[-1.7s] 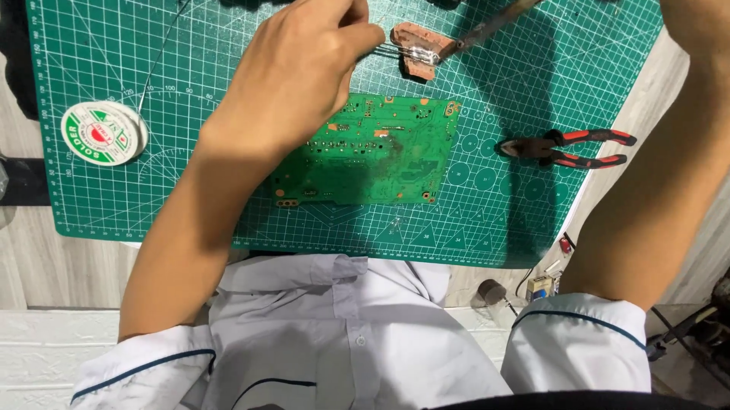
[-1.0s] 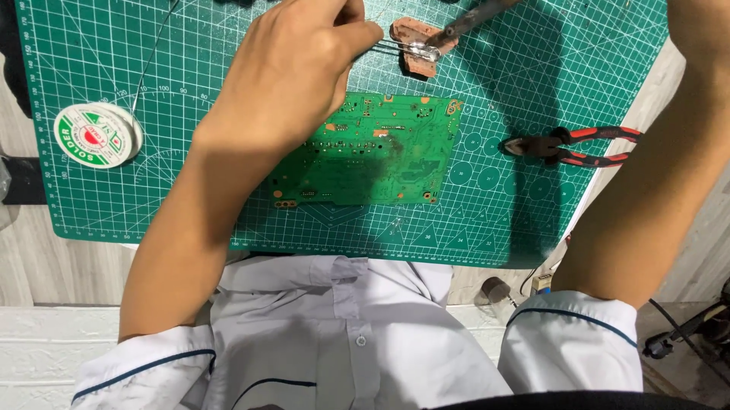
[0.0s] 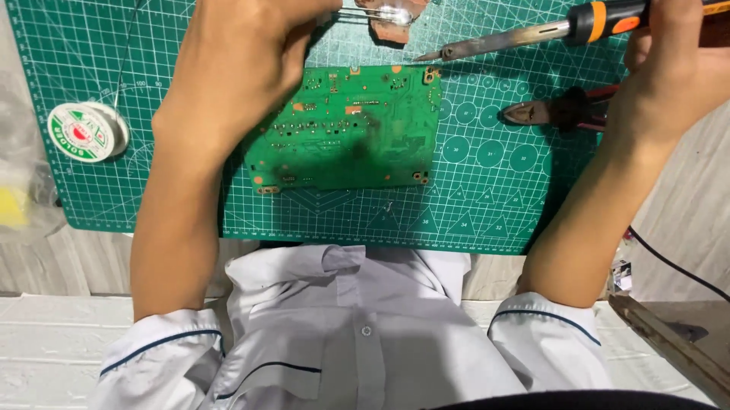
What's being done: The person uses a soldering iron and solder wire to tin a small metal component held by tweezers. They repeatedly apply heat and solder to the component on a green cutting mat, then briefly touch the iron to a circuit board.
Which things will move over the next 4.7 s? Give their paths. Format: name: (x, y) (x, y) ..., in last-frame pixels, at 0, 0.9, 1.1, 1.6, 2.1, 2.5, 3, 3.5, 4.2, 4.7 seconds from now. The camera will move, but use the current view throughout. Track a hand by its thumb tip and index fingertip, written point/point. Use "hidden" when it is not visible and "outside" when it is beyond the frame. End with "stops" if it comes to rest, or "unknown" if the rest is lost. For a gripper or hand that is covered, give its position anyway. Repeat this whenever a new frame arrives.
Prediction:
orange and black soldering iron: (587, 23) (526, 68) (527, 64) (525, 64) (499, 77) (498, 69) stops
thin metal tweezers: (355, 15) (342, 21) (334, 26) (339, 29) stops
left hand: (297, 25)/(319, 19) (282, 36)/(276, 55) (274, 33)/(275, 60) (289, 27)/(295, 53) (308, 37)/(325, 22) (315, 36)/(325, 17) (313, 35)/(324, 18) (308, 28)/(322, 30) (298, 28)/(311, 45) (300, 27)/(317, 31)
right hand: outside/(679, 30) (587, 3)/(615, 17) (583, 6)/(610, 17) outside/(604, 14) (554, 10)/(561, 32) (552, 3)/(558, 25) (553, 1)/(559, 23) stops

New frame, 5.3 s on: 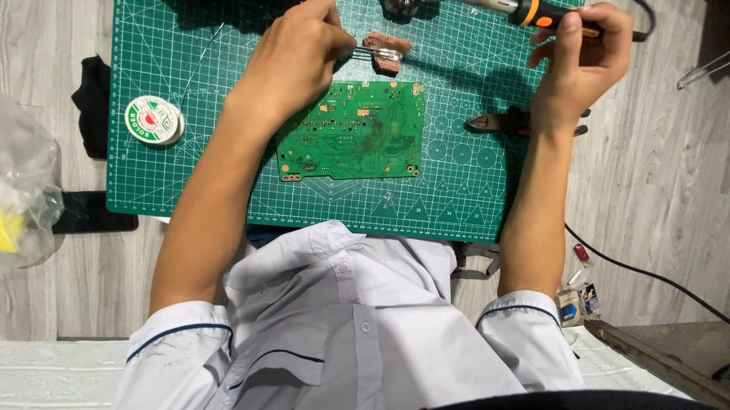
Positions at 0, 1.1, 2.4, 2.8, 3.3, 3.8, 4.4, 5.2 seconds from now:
orange and black soldering iron: (527, 11) (519, 7) (510, 10) (509, 9) (528, 12) (525, 13) (516, 15) (515, 15)
left hand: (338, 48)/(348, 50) (327, 47)/(338, 61) (322, 51)/(325, 69) (323, 51)/(331, 68) (318, 52)/(323, 71) (322, 51)/(329, 68) (318, 53)/(325, 69) (317, 51)/(323, 69)
right hand: (573, 17)/(578, 19) (551, 26)/(553, 38) (536, 24)/(543, 28) (537, 23)/(542, 28) (566, 26)/(569, 31) (564, 25)/(566, 29) (553, 25)/(558, 30) (550, 27)/(555, 32)

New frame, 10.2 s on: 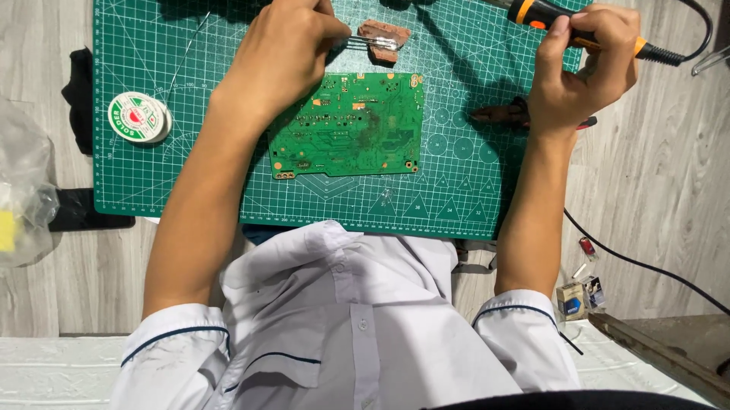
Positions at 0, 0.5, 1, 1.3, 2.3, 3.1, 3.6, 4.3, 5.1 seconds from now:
left hand: (315, 40)/(322, 58) (310, 45)/(312, 60) (311, 48)/(309, 61) stops

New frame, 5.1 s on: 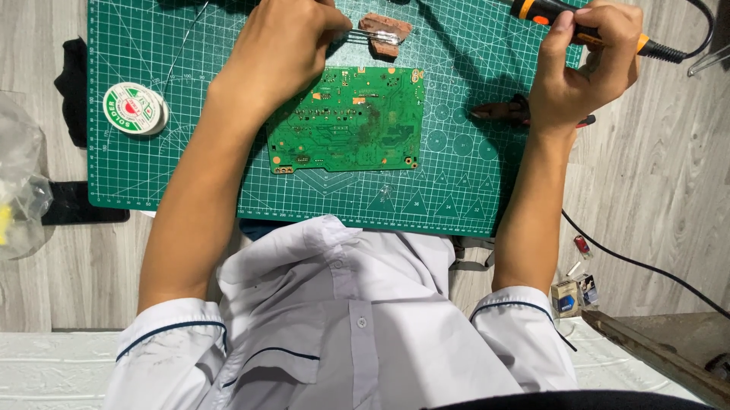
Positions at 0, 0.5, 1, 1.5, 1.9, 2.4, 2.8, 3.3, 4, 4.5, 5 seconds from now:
orange and black soldering iron: (526, 8) (549, 5) (589, 20) (581, 19) (580, 19) (579, 25) (579, 25) (578, 27) stops
right hand: (574, 14)/(575, 24) (581, 8)/(582, 13) (576, 1)/(574, 6) (565, 1)/(563, 3) (565, 3)/(562, 4) (567, 2)/(565, 7) (564, 3)/(565, 10) (561, 4)/(562, 12) (562, 5)/(564, 15) stops

